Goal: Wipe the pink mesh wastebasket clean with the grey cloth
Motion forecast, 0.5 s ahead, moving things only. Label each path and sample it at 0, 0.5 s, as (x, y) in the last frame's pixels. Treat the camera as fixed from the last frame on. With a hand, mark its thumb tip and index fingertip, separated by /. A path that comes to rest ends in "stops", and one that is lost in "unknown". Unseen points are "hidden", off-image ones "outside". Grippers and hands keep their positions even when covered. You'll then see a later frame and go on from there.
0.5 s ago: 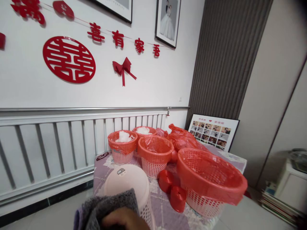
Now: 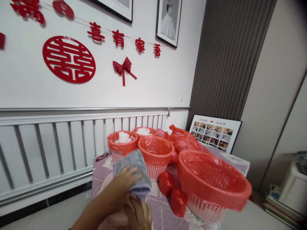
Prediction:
grey cloth: (134, 172) (119, 175)
left hand: (124, 193)/(141, 176) (112, 183)/(124, 173)

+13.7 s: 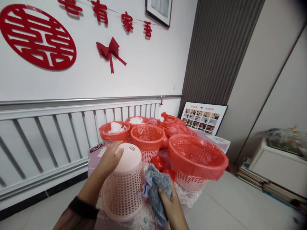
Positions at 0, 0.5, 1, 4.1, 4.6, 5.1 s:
grey cloth: (157, 190) (130, 175) (144, 205) hidden (131, 160) (125, 143)
right hand: (160, 186)/(164, 175) (134, 189)/(126, 182) (150, 208)/(149, 194) unknown

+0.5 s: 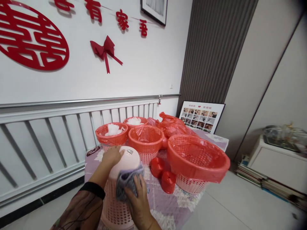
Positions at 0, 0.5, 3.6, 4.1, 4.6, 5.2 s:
grey cloth: (129, 181) (144, 212) hidden (129, 164) (123, 146) hidden
pink mesh wastebasket: (121, 190) (124, 189) (126, 186) (125, 188) (126, 185) (128, 185)
right hand: (133, 196)/(124, 189) (151, 215)/(148, 200) unknown

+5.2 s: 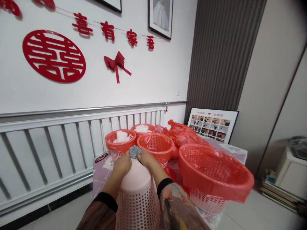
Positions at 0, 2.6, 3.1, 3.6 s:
grey cloth: hidden (138, 159) (161, 208) (160, 209)
pink mesh wastebasket: (138, 198) (134, 202) (135, 207) (132, 203)
left hand: (133, 158)/(130, 151) (126, 166)/(123, 169) stops

